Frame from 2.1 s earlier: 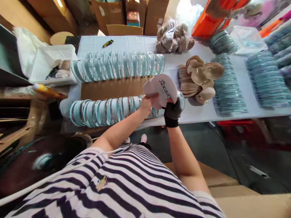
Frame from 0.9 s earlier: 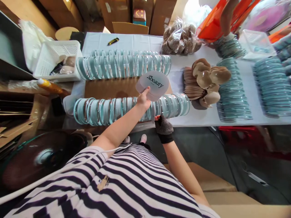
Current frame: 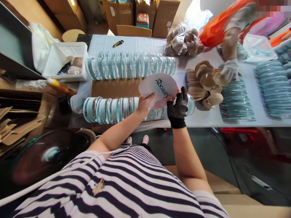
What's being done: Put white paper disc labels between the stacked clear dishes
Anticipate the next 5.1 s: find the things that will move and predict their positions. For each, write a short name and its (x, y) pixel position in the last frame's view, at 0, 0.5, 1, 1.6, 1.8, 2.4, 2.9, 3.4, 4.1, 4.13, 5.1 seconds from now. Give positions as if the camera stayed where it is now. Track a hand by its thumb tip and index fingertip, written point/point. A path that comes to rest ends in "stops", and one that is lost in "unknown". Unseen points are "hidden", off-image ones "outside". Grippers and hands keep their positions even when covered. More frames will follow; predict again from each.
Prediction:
stack of white paper disc labels: (154, 90) (149, 87) (148, 88) (145, 90) (139, 90) (135, 86) (136, 88) (132, 91) (123, 84) (122, 84) (121, 87)
white paper disc label: (164, 88) (157, 125) (150, 114) hidden hidden hidden hidden hidden hidden hidden hidden
white paper disc label: hidden hidden hidden (154, 89) (150, 91) (143, 112) hidden hidden hidden hidden hidden
white paper disc label: hidden hidden hidden hidden hidden hidden hidden (139, 90) (144, 117) (140, 122) hidden
left hand: (155, 93)/(153, 88) (145, 88)/(145, 84) (144, 89)/(143, 85) (146, 93)/(144, 90) (143, 95)/(142, 93) (132, 87)/(132, 84) (133, 89)/(133, 85) (134, 92)/(133, 91) (121, 85)/(120, 82) (120, 85)/(119, 82) (119, 87)/(118, 85)
right hand: (168, 97)/(176, 88) (162, 130)/(164, 129) (151, 117)/(152, 118) (161, 98)/(169, 88) (150, 101)/(153, 97) (141, 120)/(146, 119) (137, 118)/(138, 116) (141, 98)/(148, 89) (145, 126)/(152, 125) (143, 128)/(149, 127) (128, 114)/(125, 120)

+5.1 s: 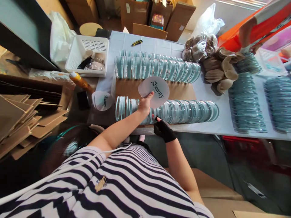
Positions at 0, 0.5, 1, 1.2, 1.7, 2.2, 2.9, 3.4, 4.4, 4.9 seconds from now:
stack of white paper disc labels: (154, 91) (153, 96) (144, 89) (142, 90) (142, 90) (139, 96) (129, 87) (130, 88) (126, 93) (120, 85)
white paper disc label: hidden (163, 97) (148, 117) (148, 117) hidden hidden hidden hidden hidden hidden
white paper disc label: hidden hidden hidden hidden hidden (147, 99) (137, 115) hidden hidden hidden
white paper disc label: hidden hidden hidden hidden hidden hidden hidden hidden (132, 92) (131, 125)
left hand: (154, 91)/(150, 88) (156, 100)/(154, 99) (141, 88)/(138, 85) (139, 89)/(137, 85) (140, 89)/(139, 88) (145, 100)/(144, 100) (125, 86)/(123, 83) (126, 87)/(123, 83) (129, 94)/(128, 93) (115, 84)/(115, 81)
right hand: (156, 118)/(150, 123) (164, 108)/(166, 102) (147, 127)/(150, 124) (150, 123)/(151, 122) (144, 120)/(140, 121) (148, 108)/(151, 98) (135, 120)/(140, 116) (136, 118)/(135, 120) (137, 103)/(143, 90) (134, 131)/(137, 122)

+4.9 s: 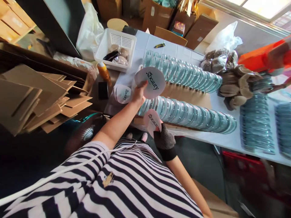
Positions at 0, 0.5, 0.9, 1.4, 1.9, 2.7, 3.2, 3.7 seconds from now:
stack of white paper disc labels: (150, 82) (140, 96) (152, 86) (154, 89) (153, 89) (144, 89) (149, 91) (145, 92)
white paper disc label: (153, 122) (152, 110) hidden hidden hidden hidden hidden hidden
left hand: (147, 80)/(146, 78) (137, 95)/(139, 94) (148, 83)/(145, 80) (151, 87)/(151, 86) (149, 87)/(148, 85) (141, 88)/(142, 85) (146, 89)/(144, 86) (141, 92)/(143, 91)
right hand: (157, 128)/(159, 120) (151, 117)/(154, 111) (152, 116)/(151, 117) (150, 115)/(149, 115) (148, 110)/(147, 114) unknown

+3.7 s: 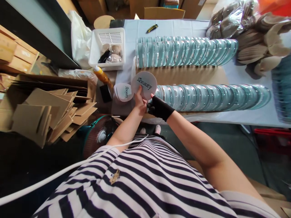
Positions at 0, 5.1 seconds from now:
long row of stacked clear dishes: (186, 53) (182, 59)
left hand: (140, 86)/(142, 85) (139, 57)/(137, 63)

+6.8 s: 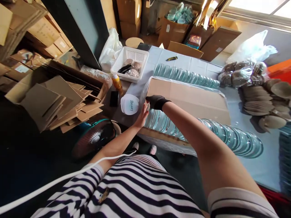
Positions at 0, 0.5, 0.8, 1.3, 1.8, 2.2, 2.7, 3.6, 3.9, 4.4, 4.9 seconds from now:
long row of stacked clear dishes: (198, 131) (199, 131) (200, 128) (201, 130) (198, 131) (197, 130) (198, 130) (196, 130) (196, 130) (193, 129) (191, 129)
left hand: (147, 111)/(144, 102) (146, 109)/(143, 103) (157, 117)/(156, 108) (158, 118)/(159, 112) (167, 124)/(170, 116) (167, 124)/(170, 115) (169, 124)/(172, 116) (176, 131)/(179, 119) (178, 129)/(181, 119) (186, 131)/(190, 120) (189, 131)/(192, 121)
right hand: (151, 106)/(148, 103) (145, 132)/(143, 132) (164, 111)/(163, 108) (160, 120)/(159, 120) (175, 114)/(174, 109) (172, 112)/(170, 110) (168, 136)/(167, 136) (180, 132)/(177, 130) (176, 142)/(172, 139) (192, 119)/(189, 118) (188, 144)/(184, 141)

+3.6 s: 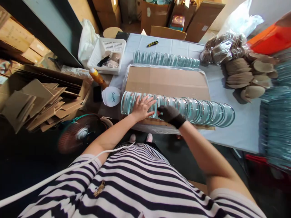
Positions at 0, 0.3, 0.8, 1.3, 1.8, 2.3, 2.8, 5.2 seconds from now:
long row of stacked clear dishes: (177, 109) (178, 110) (177, 109) (176, 110) (176, 110) (176, 110) (175, 110) (170, 108)
left hand: (154, 112)/(156, 101) (155, 110)/(157, 100) (164, 110)/(167, 100) (166, 109)/(168, 100) (175, 115)/(177, 102) (174, 115)/(177, 103) (189, 115)/(189, 104) (107, 106)/(110, 102)
right hand: (159, 113)/(157, 112) (158, 123)/(156, 122) (169, 98)/(168, 99) (169, 123)/(167, 122) (179, 99)/(177, 98) (175, 128)/(173, 126) (188, 100)/(184, 99) (240, 138)/(222, 128)

